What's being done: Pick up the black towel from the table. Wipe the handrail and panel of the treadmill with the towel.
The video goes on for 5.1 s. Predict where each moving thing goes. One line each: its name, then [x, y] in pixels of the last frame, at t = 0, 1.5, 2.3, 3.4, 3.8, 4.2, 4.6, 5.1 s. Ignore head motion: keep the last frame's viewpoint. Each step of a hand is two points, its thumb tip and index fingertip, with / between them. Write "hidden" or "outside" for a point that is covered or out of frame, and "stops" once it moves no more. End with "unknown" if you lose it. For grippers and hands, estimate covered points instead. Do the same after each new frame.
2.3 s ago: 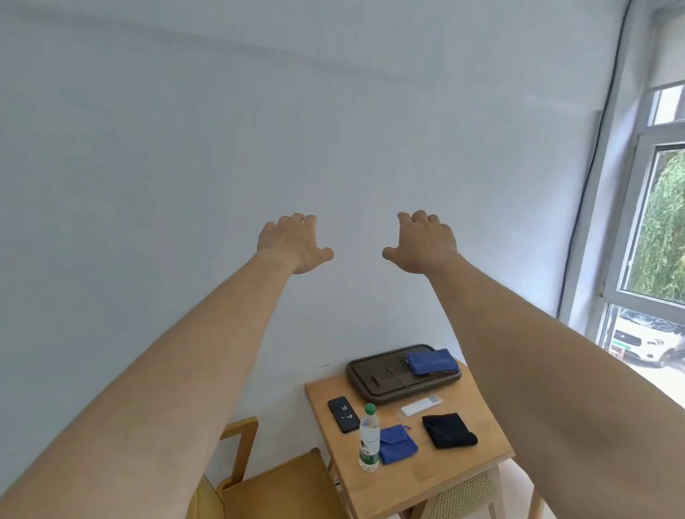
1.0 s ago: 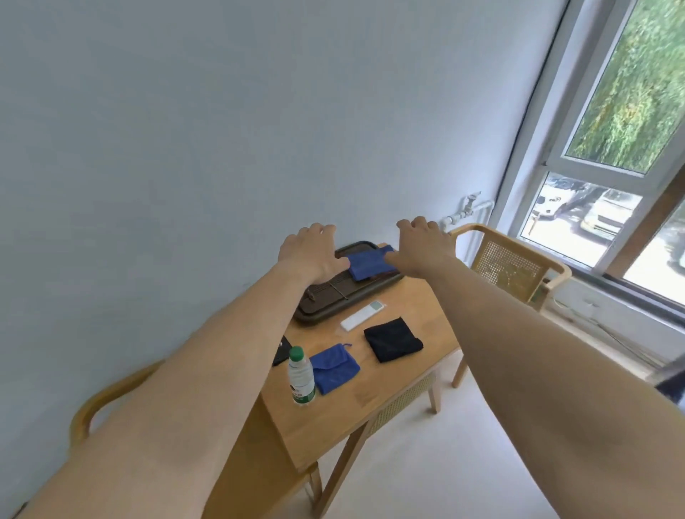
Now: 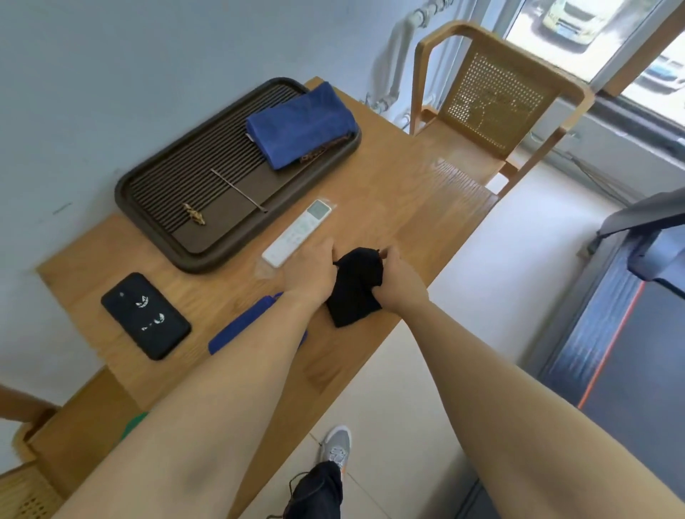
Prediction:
black towel: [355, 285] hidden hidden hidden hidden outside outside outside

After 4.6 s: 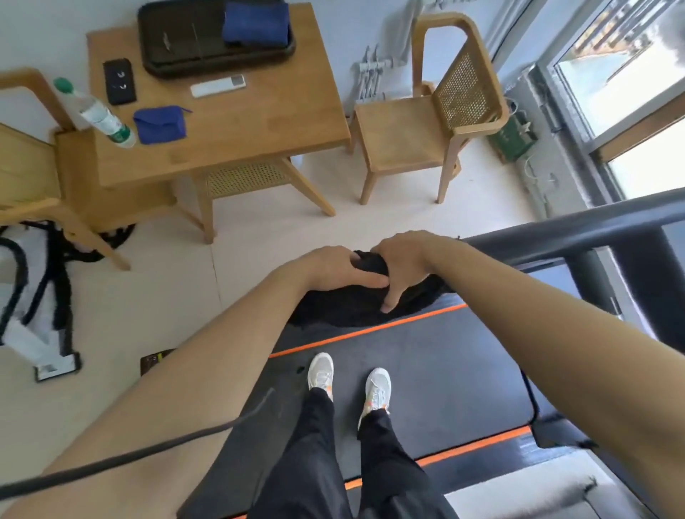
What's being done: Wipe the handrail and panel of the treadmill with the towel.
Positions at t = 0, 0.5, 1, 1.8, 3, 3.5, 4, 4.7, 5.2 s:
black towel: [364, 294] [310, 304] [309, 300] [342, 288] [391, 285] [343, 295] [399, 283] [423, 281] [544, 243]
left hand: [389, 283]/[367, 281] [298, 269]/[307, 282] [288, 283]/[305, 284] [318, 282]/[315, 272] [405, 263]/[401, 262] [373, 281]/[363, 278] [469, 252]/[443, 274] [472, 230]/[453, 236] [608, 202]/[595, 227]
right hand: [379, 312]/[376, 275] [304, 325]/[315, 284] [300, 289]/[315, 280] [359, 274]/[361, 265] [407, 282]/[435, 291] [360, 300]/[386, 302] [479, 268]/[480, 273] [485, 253]/[518, 269] [616, 197]/[618, 192]

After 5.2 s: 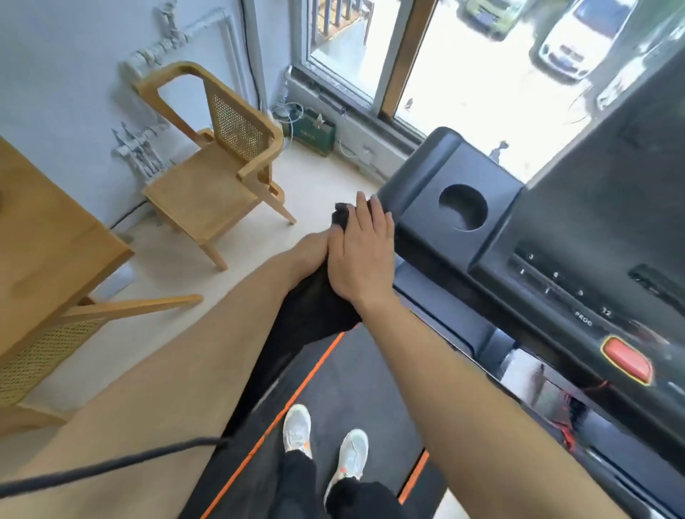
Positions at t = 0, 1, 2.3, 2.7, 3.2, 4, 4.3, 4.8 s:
black towel: [321, 294] [427, 174] [433, 186] [441, 198] [436, 205] [444, 214] [430, 201] [437, 214]
left hand: [345, 226]/[355, 248] [450, 132]/[444, 147] [469, 139]/[449, 155] [453, 174]/[456, 157] [455, 168]/[458, 152] [446, 189]/[456, 167] [416, 207]/[423, 187] [430, 205]/[430, 185]
right hand: [342, 224]/[352, 206] [473, 123]/[461, 144] [486, 146]/[474, 161] [459, 189]/[496, 174] [461, 184]/[492, 159] [460, 223]/[479, 210] [450, 209]/[459, 189] [461, 215]/[446, 210]

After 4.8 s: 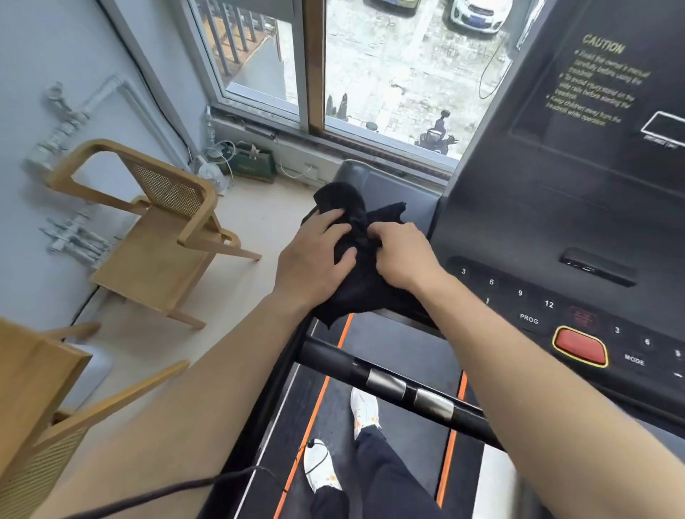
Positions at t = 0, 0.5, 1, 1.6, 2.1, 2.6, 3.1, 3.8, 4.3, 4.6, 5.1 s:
black towel: [362, 255] [377, 247] [374, 248] [395, 237] [390, 223] [344, 256] [340, 282] [368, 273] [400, 283] [453, 281] [467, 270]
left hand: [351, 250]/[347, 228] [367, 232]/[363, 216] [364, 232]/[358, 218] [374, 240]/[358, 215] [388, 225]/[383, 191] [339, 285]/[326, 243] [321, 310]/[332, 257] [349, 290]/[360, 238] [385, 319]/[389, 265] [442, 319]/[433, 272] [467, 269]/[461, 226]
right hand: [385, 250]/[370, 248] [402, 254]/[402, 247] [398, 232]/[395, 240] [438, 237]/[429, 214] [391, 235]/[415, 216] [348, 300]/[364, 254] [354, 311]/[352, 251] [387, 288]/[381, 255] [431, 313]/[415, 277] [451, 336]/[466, 290] [455, 291]/[480, 243]

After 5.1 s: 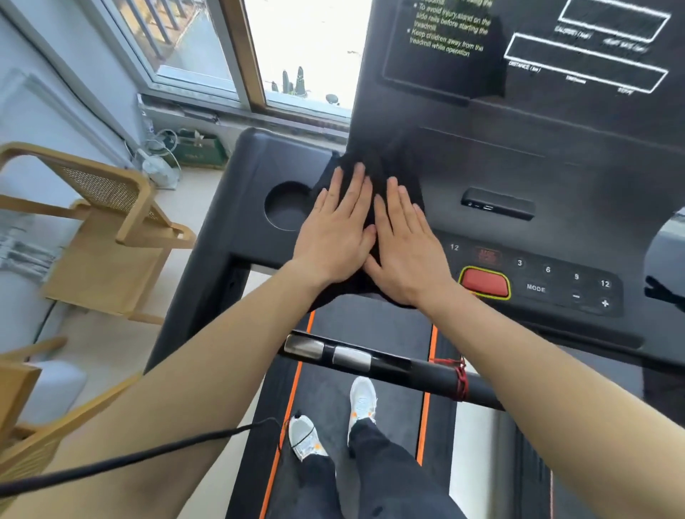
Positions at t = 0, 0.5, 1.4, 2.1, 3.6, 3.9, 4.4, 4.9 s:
black towel: [371, 225] [323, 224] [443, 247] [373, 222] [614, 261] [540, 277] [383, 232] [644, 305]
left hand: [370, 224]/[363, 182] [316, 222]/[302, 194] [446, 247]/[430, 210] [369, 219]/[350, 181] [609, 268]/[616, 228] [533, 296]/[534, 256] [382, 253]/[367, 217] [652, 325]/[651, 285]
right hand: [360, 247]/[381, 196] [325, 229]/[331, 178] [452, 267]/[457, 222] [376, 216]/[376, 175] [622, 265]/[645, 232] [544, 295]/[560, 259] [393, 252]/[399, 212] [659, 326]/[662, 301]

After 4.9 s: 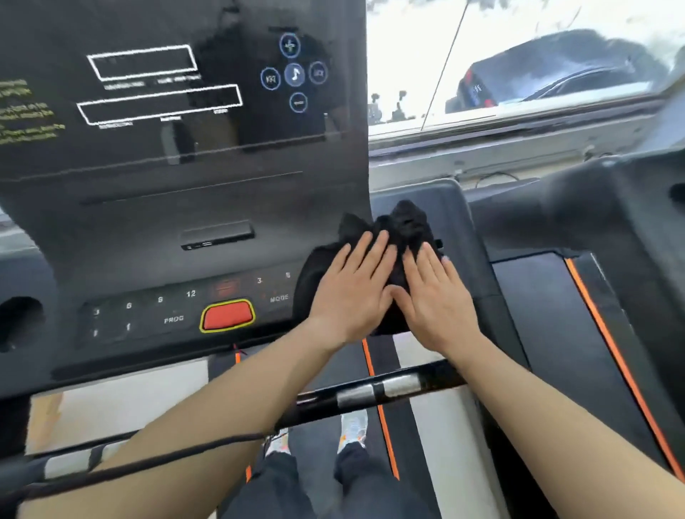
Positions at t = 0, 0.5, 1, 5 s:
black towel: [385, 268] [425, 220] [441, 244] [241, 349]
left hand: [391, 285]/[386, 247] [437, 207]/[429, 179] [456, 232]/[453, 200] [222, 353]/[242, 342]
right hand: [394, 284]/[409, 253] [446, 203]/[456, 178] [462, 229]/[475, 209] [253, 355]/[249, 341]

